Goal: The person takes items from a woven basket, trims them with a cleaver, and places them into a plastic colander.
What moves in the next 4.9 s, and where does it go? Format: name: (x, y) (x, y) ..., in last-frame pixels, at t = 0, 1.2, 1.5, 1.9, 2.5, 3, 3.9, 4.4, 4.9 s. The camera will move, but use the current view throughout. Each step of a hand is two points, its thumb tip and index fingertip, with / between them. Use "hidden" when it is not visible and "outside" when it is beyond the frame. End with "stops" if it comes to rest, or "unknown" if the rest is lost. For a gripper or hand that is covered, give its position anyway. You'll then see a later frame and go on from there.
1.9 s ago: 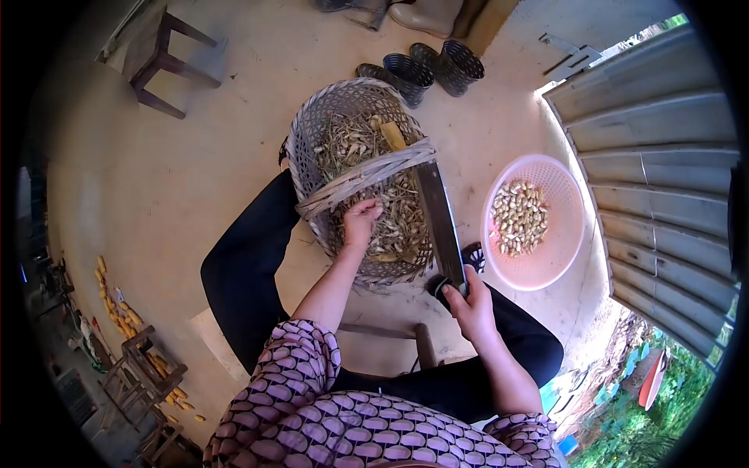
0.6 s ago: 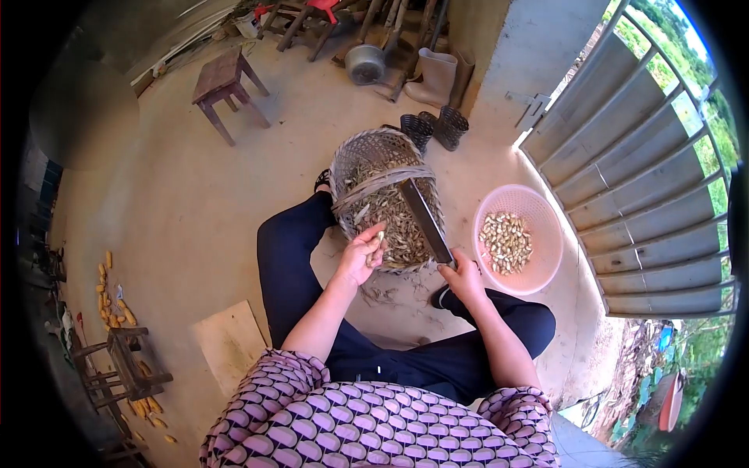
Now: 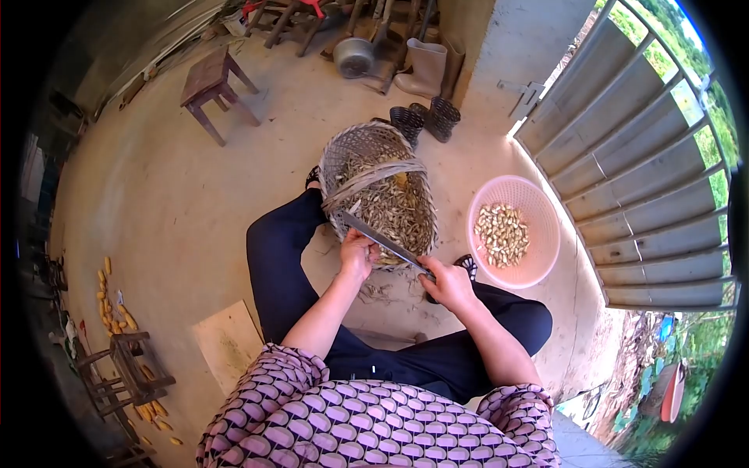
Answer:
dark steel cleaver: (386, 243) (507, 186) (486, 189) (468, 186) (456, 193) (412, 220) (430, 219) (391, 242) (413, 237)
small pale bulb: hidden hidden hidden hidden (401, 221) (390, 217) (372, 220) (376, 228) (380, 237)
left hand: (373, 238)/(366, 233) (452, 239)/(454, 238) (388, 210)/(390, 206) (398, 200)/(395, 195) (393, 215)/(397, 220) (392, 220)/(392, 212) (369, 219)/(374, 211) (375, 226)/(378, 226) (377, 238)/(377, 233)
right hand: (423, 277)/(422, 260) (488, 230)/(495, 220) (471, 230)/(478, 223) (459, 221)/(463, 218) (453, 237)/(456, 230) (435, 267)/(440, 252) (441, 266)/(448, 251) (431, 276)/(431, 258) (438, 269)/(440, 256)

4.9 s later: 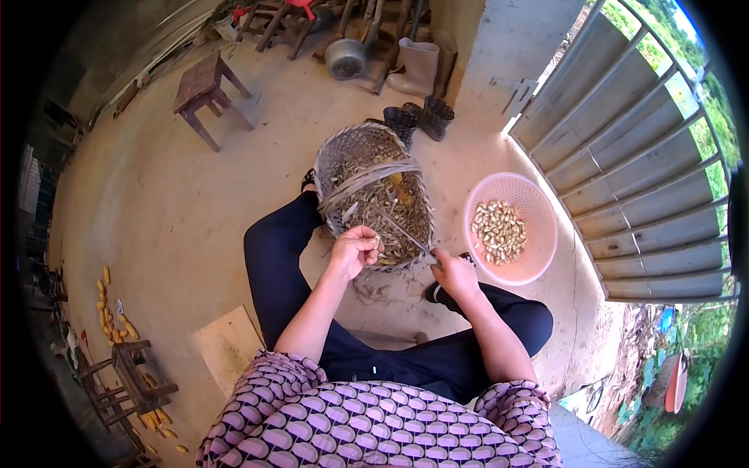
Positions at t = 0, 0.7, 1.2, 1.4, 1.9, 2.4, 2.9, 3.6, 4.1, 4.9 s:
dark steel cleaver: (410, 238) (436, 208) (440, 205) (436, 203) (391, 235) (390, 243) (388, 242) (415, 225) (385, 243) (425, 218)
small pale bulb: hidden hidden (391, 218) (390, 208) hidden hidden hidden (379, 237) (372, 240) (363, 243)
left hand: (373, 240)/(373, 235) (379, 219)/(377, 216) (392, 220)/(394, 213) (389, 211)/(390, 206) (375, 217)/(380, 218) (365, 222)/(373, 223) (360, 220)/(366, 222) (378, 235)/(381, 228) (368, 231)/(371, 234) (355, 236)/(365, 239)
right hand: (436, 269)/(437, 256) (444, 249)/(448, 240) (445, 239)/(450, 229) (445, 244)/(447, 233) (431, 273)/(431, 253) (434, 282)/(432, 258) (433, 278)/(429, 257) (429, 272)/(434, 260) (427, 279)/(426, 260) (436, 264)/(442, 253)

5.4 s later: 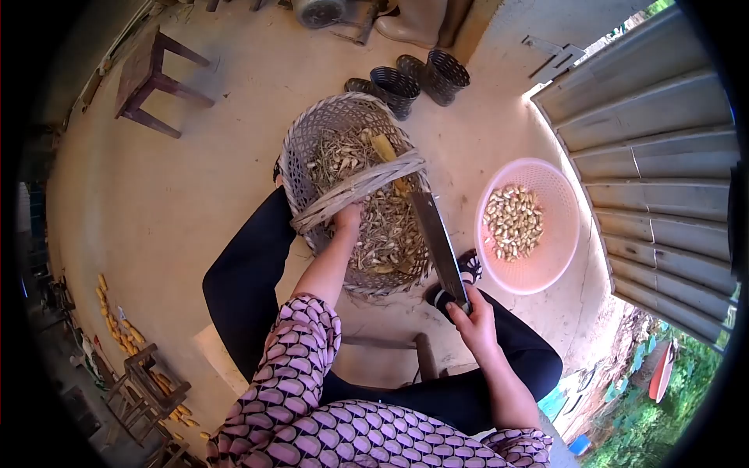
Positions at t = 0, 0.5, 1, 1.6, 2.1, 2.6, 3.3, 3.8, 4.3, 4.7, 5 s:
dark steel cleaver: (440, 252) (438, 243) (424, 272) (388, 328) (428, 272) (400, 310) (374, 327) (384, 315) (435, 265) (433, 252) (434, 250)
small pale bulb: hidden hidden (377, 265) (367, 279) (358, 293) (359, 287) hidden hidden hidden hidden hidden
left hand: (363, 205)/(361, 196) (353, 201)/(350, 195) (366, 254)/(372, 261) (362, 284)/(361, 286) (351, 294)/(359, 277) (349, 274)/(356, 288) (350, 273)/(353, 285) (336, 276)/(342, 291) (334, 276)/(340, 261) (377, 239)/(376, 238) (369, 256)/(365, 251)
right hand: (450, 307)/(456, 290) (450, 298)/(456, 279) (441, 335)/(447, 313) (435, 359)/(438, 346) (442, 325)/(451, 307) (433, 353)/(437, 332) (431, 355)/(428, 341) (432, 349)/(432, 333) (446, 325)/(453, 307) (448, 312)/(454, 294) (447, 305)/(454, 288)

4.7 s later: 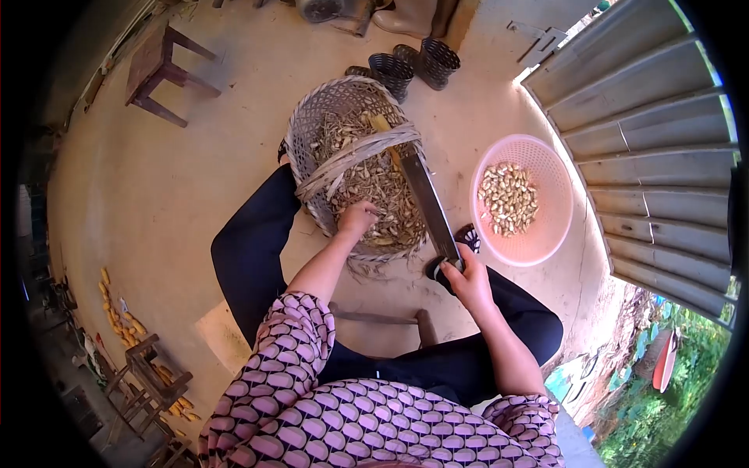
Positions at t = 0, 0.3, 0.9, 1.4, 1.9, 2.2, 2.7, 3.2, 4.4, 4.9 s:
dark steel cleaver: (428, 208) (430, 208) (428, 211) (390, 274) (382, 273) (382, 269) (423, 226) (430, 219) (430, 226) (380, 276)
small pale bulb: hidden hidden (383, 215) hidden hidden hidden (361, 253) (417, 284) (377, 257) (364, 250)
left hand: (377, 207)/(376, 207) (370, 228)/(366, 224) (383, 221)/(382, 203) (376, 243)/(374, 235) (352, 233)/(364, 235) (354, 231)/(363, 235) (351, 252)/(360, 250) (410, 275)/(411, 281) (379, 261)/(381, 253) (350, 245)/(349, 250)
right hand: (445, 265)/(450, 250) (444, 260)/(451, 245) (444, 273)/(449, 255) (440, 309)/(441, 293) (440, 306)/(436, 290) (437, 306)/(434, 286) (446, 283)/(453, 262) (427, 295)/(438, 272) (430, 293)/(438, 281) (419, 311)/(415, 289)

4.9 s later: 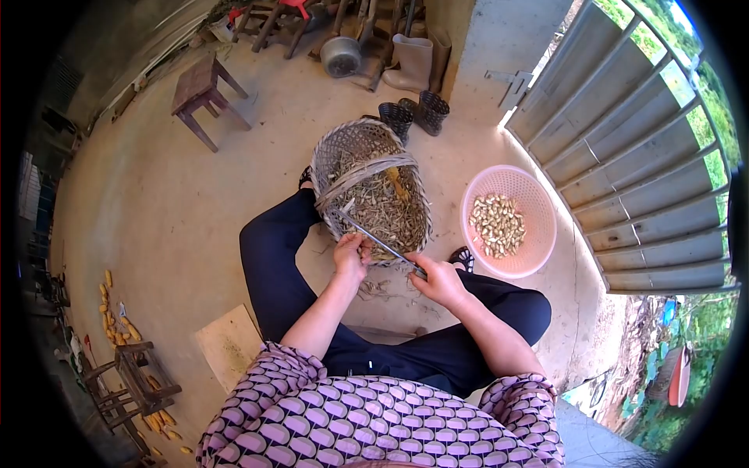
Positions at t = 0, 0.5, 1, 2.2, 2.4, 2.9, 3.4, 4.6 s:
dark steel cleaver: (382, 245) (396, 236) (411, 202) (421, 204) (423, 208) (432, 212) (435, 210) (470, 176)
small pale bulb: (370, 231) (360, 226) (406, 250) (413, 263) (414, 259) (423, 255) hidden hidden
left hand: (358, 235)/(358, 237) (351, 226)/(352, 230) (397, 247)/(400, 247) (410, 268)/(409, 258) (414, 265)/(410, 255) (392, 274)/(402, 263) (411, 246)/(409, 250) (357, 228)/(354, 231)
right hand: (413, 277)/(410, 258) (423, 269)/(423, 252) (411, 256)/(417, 245) (415, 260)/(422, 245) (419, 261)/(425, 246) (426, 258)/(433, 249) (434, 253)/(437, 247) (458, 221)/(464, 210)

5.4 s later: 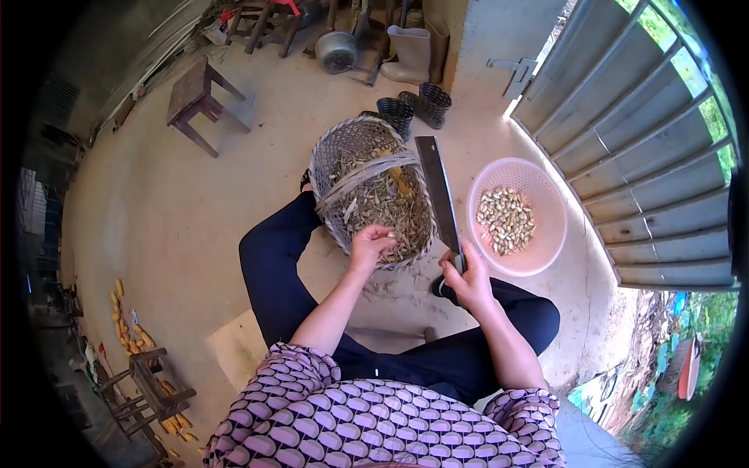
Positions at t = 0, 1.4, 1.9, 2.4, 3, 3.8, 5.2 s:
dark steel cleaver: (439, 198) (417, 225) (381, 254) (421, 233) (428, 218) (434, 196) (382, 240)
small pale bulb: (391, 234) (355, 241) (355, 241) (356, 240) hidden hidden hidden
left hand: (391, 236)/(391, 229) (356, 243)/(360, 233) (366, 243)/(362, 239) (355, 247)/(350, 237) (364, 197)/(363, 194) (372, 201)/(373, 201) (356, 230)/(356, 237)
right hand: (447, 262)/(450, 244) (436, 274)/(439, 258) (424, 287)/(421, 269) (443, 272)/(447, 258) (438, 262)/(442, 250) (440, 237)/(444, 226) (430, 276)/(427, 258)

